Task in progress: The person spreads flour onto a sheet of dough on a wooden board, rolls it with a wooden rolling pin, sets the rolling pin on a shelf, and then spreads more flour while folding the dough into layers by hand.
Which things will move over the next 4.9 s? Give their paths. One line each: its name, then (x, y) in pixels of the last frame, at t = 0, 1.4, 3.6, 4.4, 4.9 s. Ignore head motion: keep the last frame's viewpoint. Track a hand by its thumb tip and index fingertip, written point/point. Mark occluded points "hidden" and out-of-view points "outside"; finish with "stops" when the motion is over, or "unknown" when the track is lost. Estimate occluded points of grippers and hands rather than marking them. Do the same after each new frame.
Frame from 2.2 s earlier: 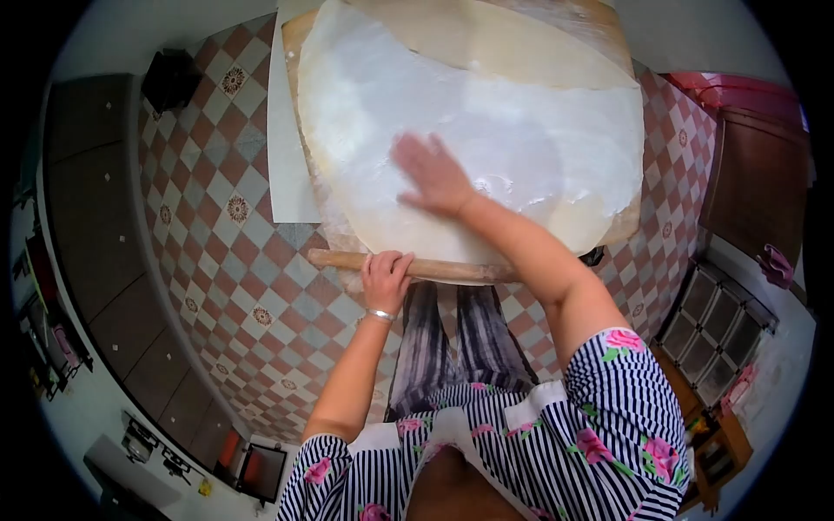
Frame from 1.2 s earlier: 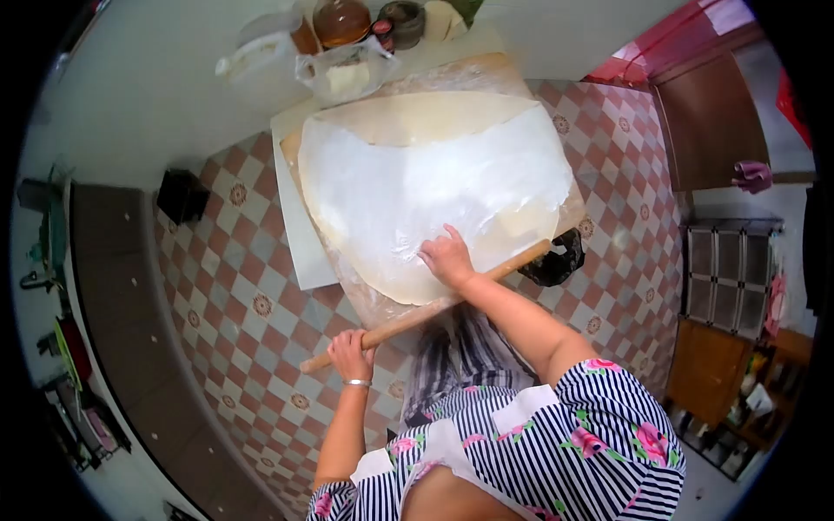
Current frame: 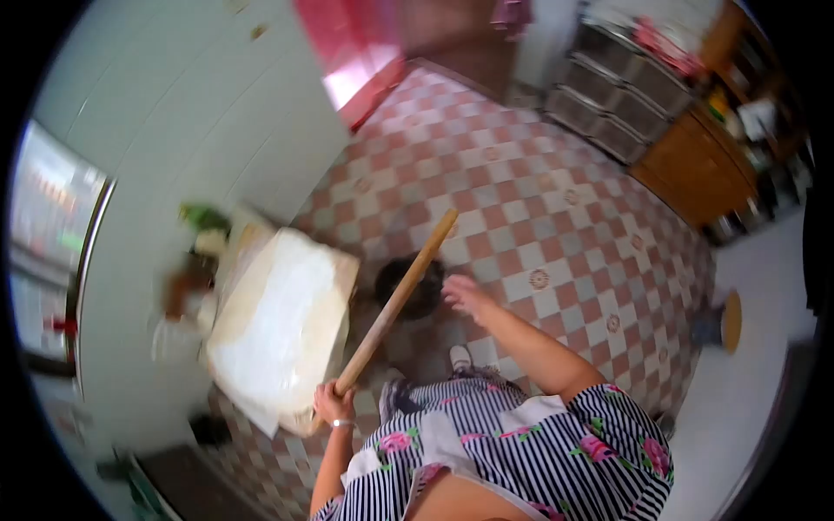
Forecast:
long wooden rolling pin: (388, 313) (705, 104) hidden hidden hidden
left hand: (354, 391)/(339, 384) (687, 144)/(683, 146) unknown
right hand: (446, 284)/(447, 279) (698, 318)/(700, 320) unknown

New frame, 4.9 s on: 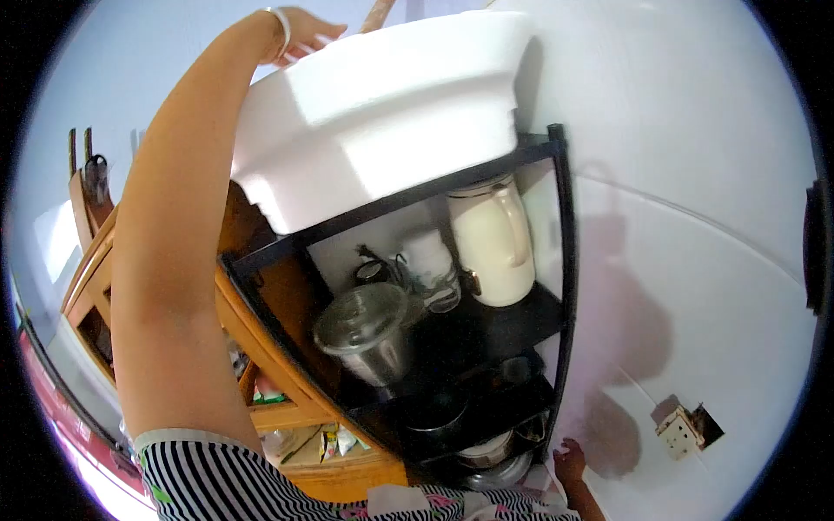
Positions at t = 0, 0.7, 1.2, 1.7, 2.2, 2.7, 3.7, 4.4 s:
left hand: (348, 35)/(330, 41) (127, 451)/(114, 429) outside unknown
right hand: (556, 453)/(564, 442) (435, 496)/(435, 486) outside outside unknown

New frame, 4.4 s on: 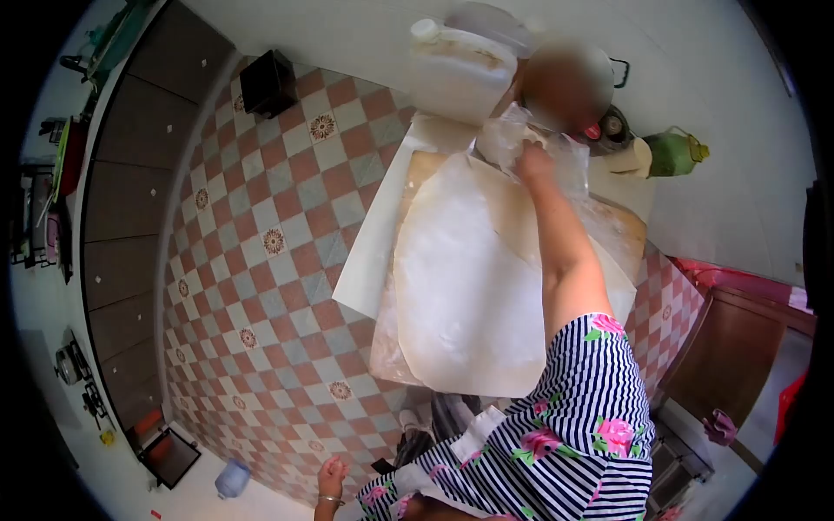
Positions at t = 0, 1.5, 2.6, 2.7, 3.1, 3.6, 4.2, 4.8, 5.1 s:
large thin sheet of dough: (480, 280) (480, 280) (480, 280) (480, 280) (494, 284) (496, 286) (486, 310) (487, 316) (489, 317)
left hand: (339, 463)/(338, 457) (288, 425)/(288, 419) (495, 311)/(495, 295) (508, 293)/(510, 278) (521, 262)/(531, 247) (529, 247)/(534, 242) (482, 343)/(488, 338) (473, 244)/(472, 234) (480, 237)/(469, 230)
right hand: (521, 157)/(525, 145) (432, 352)/(458, 336) (558, 332)/(568, 322) (560, 314)/(570, 303) (553, 278)/(558, 272) (560, 269)/(564, 265) (528, 359)/(526, 351) (588, 305)/(593, 300) (588, 302)/(595, 304)

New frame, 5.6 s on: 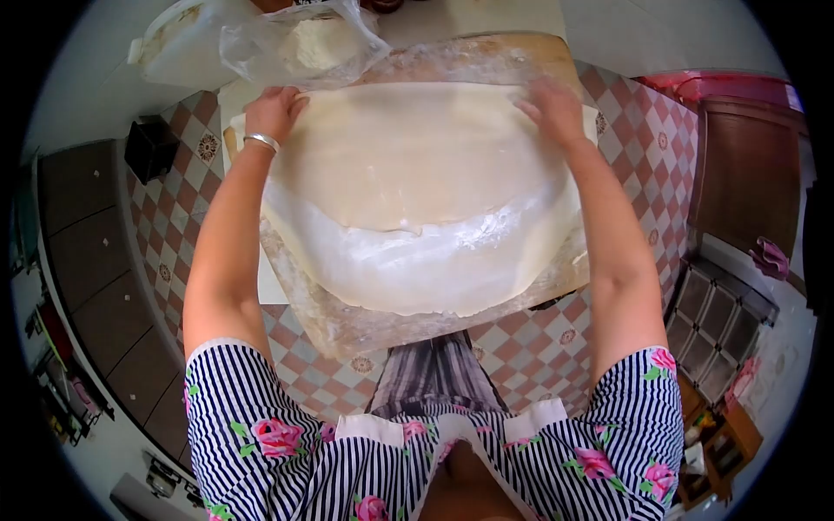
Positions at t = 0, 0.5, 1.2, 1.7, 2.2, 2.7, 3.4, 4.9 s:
left hand: (304, 107)/(296, 93) (370, 243)/(347, 216) (315, 282)/(292, 278) stops
right hand: (520, 103)/(530, 90) (455, 233)/(481, 197) (452, 242)/(482, 207) (497, 247)/(527, 225) (343, 286)/(335, 254) (300, 262)/(278, 238) (405, 304)/(411, 274) (558, 174)/(586, 161)

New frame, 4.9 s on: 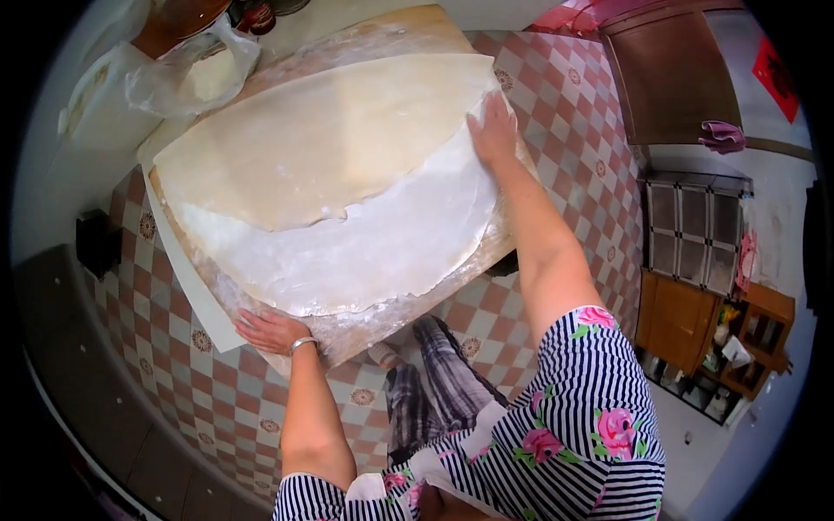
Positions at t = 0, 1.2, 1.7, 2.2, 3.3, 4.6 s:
left hand: (262, 313)/(238, 310) (262, 312)/(239, 309) (261, 313)/(236, 310) (264, 313)/(236, 310) (265, 311)/(240, 310) (354, 295)/(317, 273)
right hand: (467, 119)/(490, 97) (388, 283)/(375, 264) (314, 213)/(305, 199) (225, 72)/(227, 70) (450, 232)/(451, 208) (389, 200)/(391, 174)

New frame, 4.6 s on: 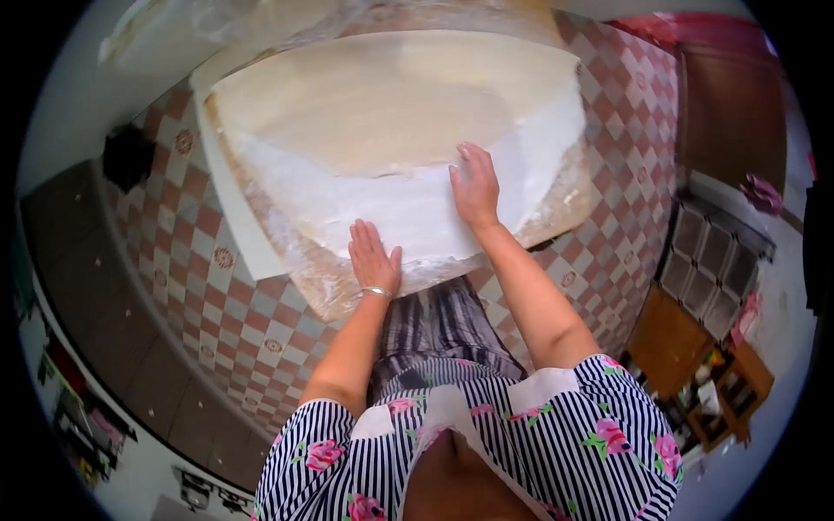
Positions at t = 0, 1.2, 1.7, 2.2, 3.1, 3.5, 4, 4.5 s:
large thin sheet of dough: (401, 143) (398, 136) (401, 137) (405, 165) (424, 174) (451, 161) (465, 146) (444, 148)
left hand: (397, 248)/(368, 221) (370, 163)/(367, 148) (361, 167)/(369, 158) (393, 259)/(402, 252) (287, 170)/(274, 147) (278, 127)/(271, 118) (263, 122)/(254, 118) (258, 121)/(251, 117)
right hand: (454, 173)/(461, 150) (435, 156)/(430, 145) (450, 155)/(441, 151) (473, 244)/(470, 242) (535, 165)/(542, 151) (600, 106)/(616, 96) (606, 101)/(607, 102) (599, 118)/(603, 118)

